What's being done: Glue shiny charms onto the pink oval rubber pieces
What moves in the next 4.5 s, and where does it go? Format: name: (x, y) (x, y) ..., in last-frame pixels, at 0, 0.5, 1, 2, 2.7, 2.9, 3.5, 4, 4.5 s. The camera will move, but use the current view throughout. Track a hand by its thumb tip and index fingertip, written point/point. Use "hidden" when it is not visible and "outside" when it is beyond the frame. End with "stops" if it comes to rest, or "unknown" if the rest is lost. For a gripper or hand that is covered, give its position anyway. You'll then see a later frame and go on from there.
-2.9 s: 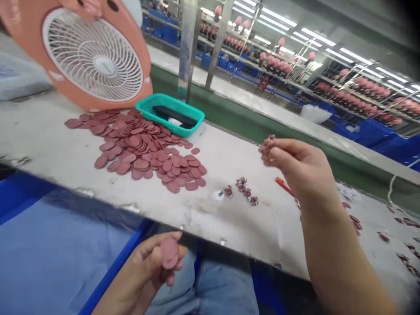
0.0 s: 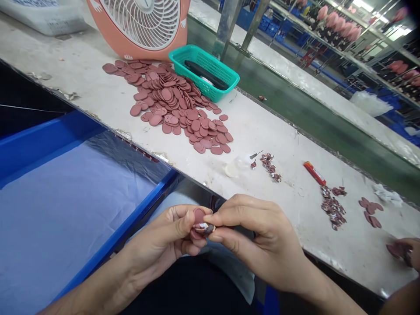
pink oval rubber piece: (198, 220) (200, 223) (201, 224) (200, 222) (194, 196) (172, 189) (148, 166) hidden hidden
small shiny charm: (205, 228) (208, 229) (210, 228) (205, 229) (197, 203) (163, 199) (144, 165) hidden hidden
left hand: (208, 216)/(210, 226) (202, 213)/(208, 224) (206, 216)/(213, 229) (205, 220)/(209, 221) (176, 197)/(181, 200) (166, 205)/(161, 205) (148, 163)/(145, 168) (157, 165)/(153, 162) (158, 167)/(154, 164)
right hand: (211, 235)/(204, 231) (210, 255)/(209, 212) (212, 247)/(208, 219) (208, 234)/(204, 228) (200, 208)/(196, 198) (174, 207)/(167, 196) (167, 228)/(158, 218) (184, 221)/(176, 215) (187, 219)/(180, 213)

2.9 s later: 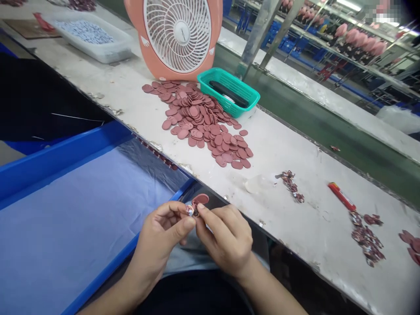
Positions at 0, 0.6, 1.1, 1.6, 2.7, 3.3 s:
pink oval rubber piece: (200, 201) (171, 174) hidden hidden hidden hidden
small shiny charm: (192, 210) (167, 173) hidden hidden hidden hidden
translucent glue bottle: (259, 184) (259, 184) (259, 184) (259, 184) (275, 200) (286, 275)
pink oval rubber piece: hidden hidden hidden hidden (223, 194) (251, 266)
left hand: (197, 217)/(189, 216) (171, 172)/(168, 176) (175, 172)/(171, 169) (176, 175)/(172, 171) (216, 196)/(225, 190) (256, 285)/(259, 247)
right hand: (201, 219)/(198, 208) (192, 239)/(186, 228) (206, 233)/(199, 226) (208, 231)/(202, 225) (261, 203)/(259, 195) (259, 271)/(260, 252)

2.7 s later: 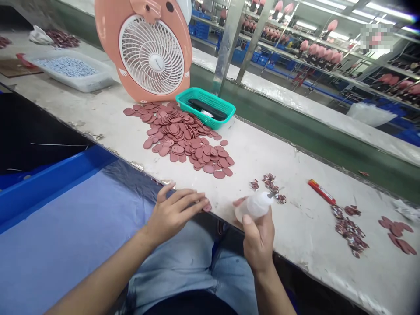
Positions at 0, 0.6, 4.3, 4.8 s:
translucent glue bottle: (253, 207) (263, 281) (293, 295) hidden
pink oval rubber piece: (207, 207) (230, 278) (210, 250) (211, 250)
left hand: (200, 210)/(208, 203) (232, 298)/(236, 258) (206, 250)/(215, 238) (208, 250)/(215, 238)
right hand: (240, 211)/(240, 204) (236, 282)/(242, 262) (296, 314)/(272, 266) unknown

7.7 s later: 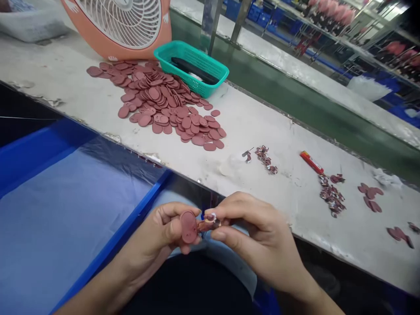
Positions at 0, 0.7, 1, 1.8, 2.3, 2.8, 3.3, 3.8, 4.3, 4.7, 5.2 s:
pink oval rubber piece: (188, 227) (189, 226) (188, 224) (185, 227) (186, 237) (184, 231) (185, 221) (183, 219) (172, 191) (146, 185) (150, 171)
small shiny charm: (209, 221) (198, 225) (197, 226) (192, 240) (195, 260) (192, 242) (190, 227) (188, 224) (167, 199) (135, 195) (146, 172)
left hand: (185, 221)/(197, 219) (187, 217)/(197, 222) (187, 214)/(198, 224) (185, 224)/(193, 222) (188, 239)/(197, 230) (183, 222)/(195, 227) (185, 211)/(194, 222) (185, 210)/(191, 218) (158, 201)/(156, 203) (147, 195)/(145, 201) (152, 168)/(150, 169)
right hand: (207, 236)/(203, 223) (200, 234)/(194, 225) (199, 233)/(195, 227) (200, 241)/(191, 239) (204, 257)/(190, 254) (195, 254)/(185, 236) (194, 233)/(188, 227) (191, 231)/(186, 225) (179, 204)/(174, 195) (148, 200)/(140, 192) (170, 213)/(161, 209)

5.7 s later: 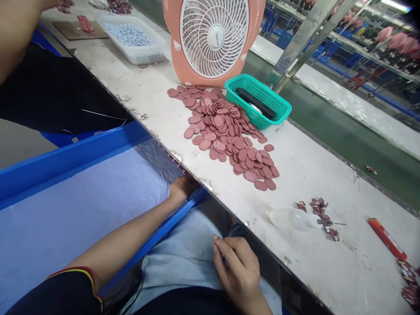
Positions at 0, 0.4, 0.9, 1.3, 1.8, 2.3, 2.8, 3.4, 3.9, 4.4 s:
translucent glue bottle: (291, 219) (291, 219) (291, 219) (294, 220) (307, 263) (302, 269) outside outside outside outside
pink oval rubber piece: hidden hidden hidden hidden (252, 242) (256, 284) (262, 265) (272, 282) (269, 280) (267, 279)
left hand: (198, 182)/(195, 177) (198, 186)/(196, 181) (186, 181)/(186, 176) (266, 239)/(271, 199) (254, 245)/(246, 233) (263, 284)/(256, 267) (272, 268)/(257, 246) (290, 294)/(267, 261) (285, 291)/(266, 261) (283, 292)/(263, 260)
right hand: (220, 246)/(214, 240) (225, 246)/(219, 240) (278, 244)/(333, 239) (284, 224)/(289, 212) (275, 257)/(283, 243) (297, 274)/(284, 242) outside/(346, 291) outside outside outside

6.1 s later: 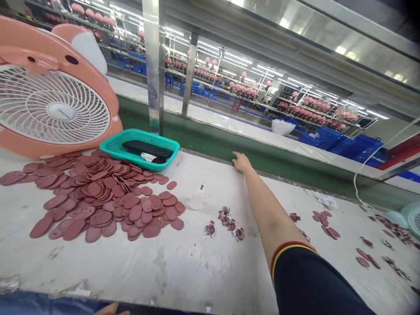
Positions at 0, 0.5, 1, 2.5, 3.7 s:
small shiny charm: (210, 228) (210, 228) (203, 259) outside outside
small shiny charm: (234, 161) (228, 196) hidden hidden hidden
right hand: (229, 154)/(231, 151) (223, 192)/(224, 187) (200, 261)/(201, 260) unknown

